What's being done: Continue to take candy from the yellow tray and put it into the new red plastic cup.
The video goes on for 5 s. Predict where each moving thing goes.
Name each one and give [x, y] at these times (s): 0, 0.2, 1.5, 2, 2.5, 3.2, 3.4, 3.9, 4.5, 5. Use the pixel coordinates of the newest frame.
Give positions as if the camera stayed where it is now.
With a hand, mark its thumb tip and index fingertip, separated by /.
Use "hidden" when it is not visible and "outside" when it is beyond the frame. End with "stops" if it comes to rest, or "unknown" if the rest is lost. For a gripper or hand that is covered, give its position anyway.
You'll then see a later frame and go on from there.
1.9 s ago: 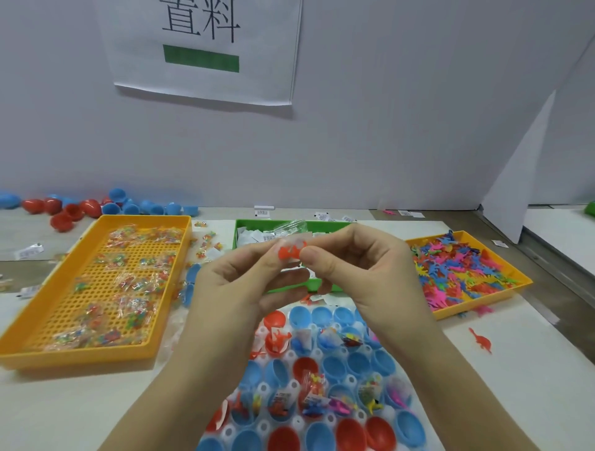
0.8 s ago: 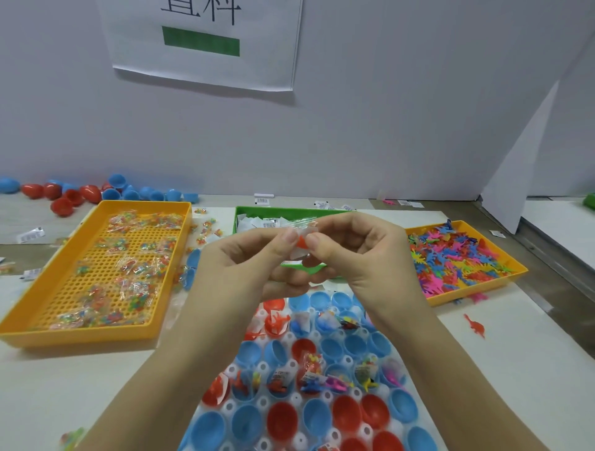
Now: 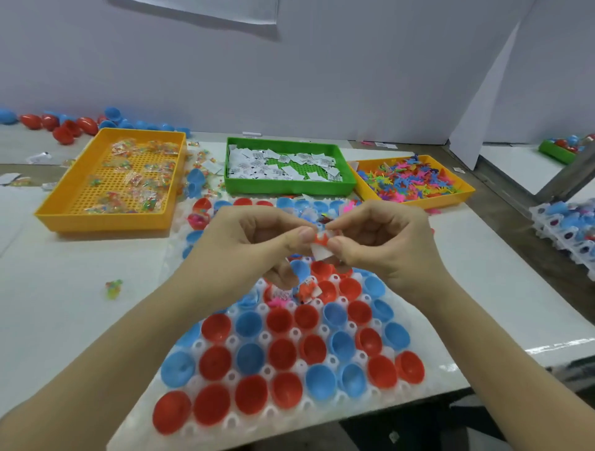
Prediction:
bundle of red toy, candy packet and paper slip: [322, 244] [336, 260] [326, 290] [331, 289] [325, 287] [325, 287] hidden hidden hidden hidden
left hand: [310, 233]/[320, 229] [220, 208]/[229, 203] [98, 213]/[110, 211] [97, 213]/[110, 211] [96, 216]/[111, 212] [114, 187]/[116, 171] [156, 199]/[126, 159] [135, 165]/[136, 161] [142, 153]/[150, 149] [123, 150]/[120, 162]
right hand: [320, 245]/[328, 231] [338, 262]/[342, 254] [323, 289]/[321, 280] [330, 273]/[321, 260] [322, 272]/[318, 278] [368, 229]/[347, 230] [349, 227]/[330, 221] [291, 158]/[277, 146] [304, 156]/[285, 148] [302, 156]/[283, 150]

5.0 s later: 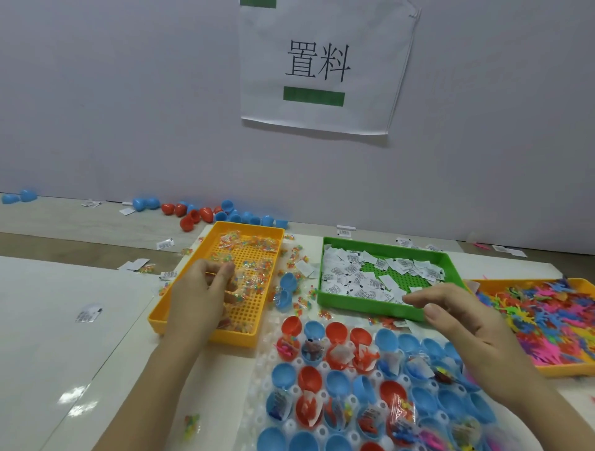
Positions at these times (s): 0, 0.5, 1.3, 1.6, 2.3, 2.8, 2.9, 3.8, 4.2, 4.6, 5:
clear candy packet: [229, 276] hidden hidden [273, 248] [297, 260] [324, 278] [333, 282] [375, 289] [397, 310] [397, 307] hidden
white printed paper slip: hidden hidden hidden [384, 282] [396, 269] [410, 273] [411, 277] [393, 288] [398, 300] stops
left hand: [230, 258]/[225, 269] [214, 244]/[215, 251] [268, 252]/[275, 226] [273, 250]/[272, 222] [290, 266]/[293, 250] [321, 281]/[324, 275] [329, 283]/[333, 281] [370, 289]/[378, 279] [402, 299]/[414, 291] [387, 307]/[404, 291] unknown
right hand: [426, 309]/[401, 297] [428, 306]/[403, 302] [378, 299]/[375, 288] [386, 280]/[382, 277] [404, 268]/[399, 267] [415, 271]/[412, 254] [417, 275]/[413, 262] [403, 287]/[406, 268] [405, 293]/[412, 266] outside [536, 351]/[545, 345]

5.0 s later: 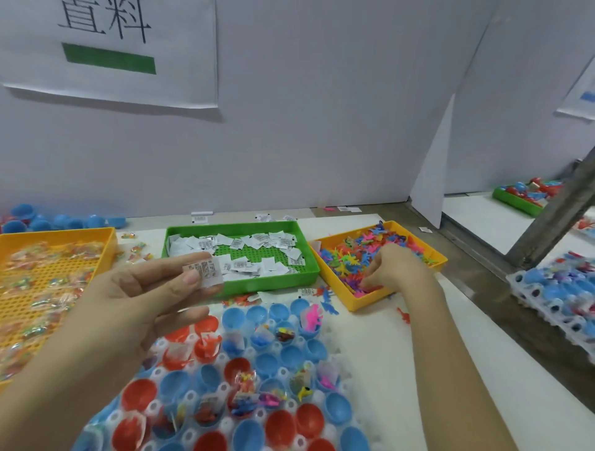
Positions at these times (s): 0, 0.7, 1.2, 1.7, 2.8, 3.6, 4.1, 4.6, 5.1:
white printed paper slip: [201, 275] [207, 274] [199, 283] [193, 278] outside outside outside hidden hidden
pink plastic toy: hidden [218, 254] [194, 275] [194, 267] outside outside outside hidden hidden
right hand: [361, 285]/[367, 279] [232, 252]/[227, 243] [207, 274]/[207, 266] [196, 271]/[202, 249] outside outside/[305, 439] outside/[308, 428] unknown

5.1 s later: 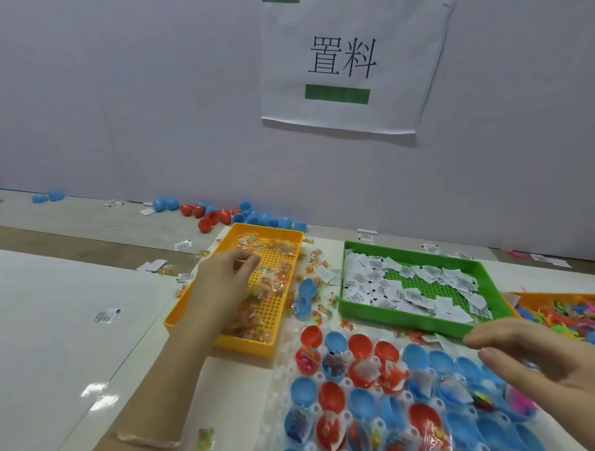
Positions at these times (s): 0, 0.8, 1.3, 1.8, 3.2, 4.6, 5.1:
clear candy packet: hidden [299, 240] [343, 232] [361, 257] [382, 267] [399, 282] [404, 286]
white printed paper slip: hidden hidden [410, 298] [419, 262] [387, 263] [406, 273] [415, 283]

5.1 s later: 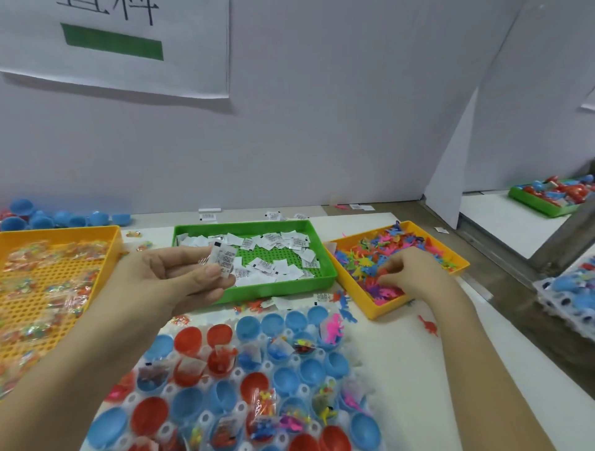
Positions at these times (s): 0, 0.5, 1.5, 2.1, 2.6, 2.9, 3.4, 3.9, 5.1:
white printed paper slip: [221, 259] [222, 260] [244, 283] [366, 356] outside outside outside stops
red plastic toy: hidden hidden [242, 292] [376, 359] outside outside outside stops
left hand: [213, 276]/[217, 253] [218, 274]/[219, 253] [242, 305]/[250, 287] [214, 357]/[211, 270] outside [13, 409]/[11, 361] [25, 400]/[26, 367] [44, 311]/[32, 283] [124, 250]/[95, 242]
right hand: [379, 277]/[376, 273] [354, 229]/[343, 227] [241, 300]/[239, 277] [390, 376]/[374, 346] outside outside outside/[369, 447] [340, 402]/[324, 345] [226, 280]/[230, 267]

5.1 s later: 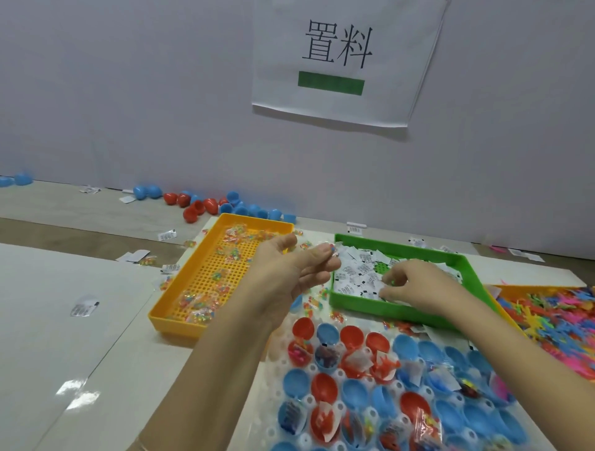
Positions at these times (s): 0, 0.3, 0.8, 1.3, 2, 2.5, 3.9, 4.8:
clear candy packet: [331, 249] [327, 247] [338, 251] [346, 251] [360, 262] [354, 255] [408, 289] outside
white printed paper slip: hidden [387, 280] [395, 251] [365, 258] [372, 266] [364, 262] [413, 295] outside
red plastic toy: hidden hidden hidden hidden hidden hidden [418, 307] outside
left hand: [332, 247]/[303, 235] [329, 244]/[298, 235] [339, 245]/[332, 235] [345, 260]/[352, 249] [368, 277]/[364, 257] [356, 274]/[358, 249] [420, 311]/[421, 285] outside/[232, 449]
right hand: [377, 294]/[379, 282] [385, 276]/[384, 283] [398, 246]/[399, 249] [368, 250]/[372, 235] [460, 246]/[464, 244] [568, 360]/[577, 360] [413, 286]/[410, 280] outside/[442, 440]

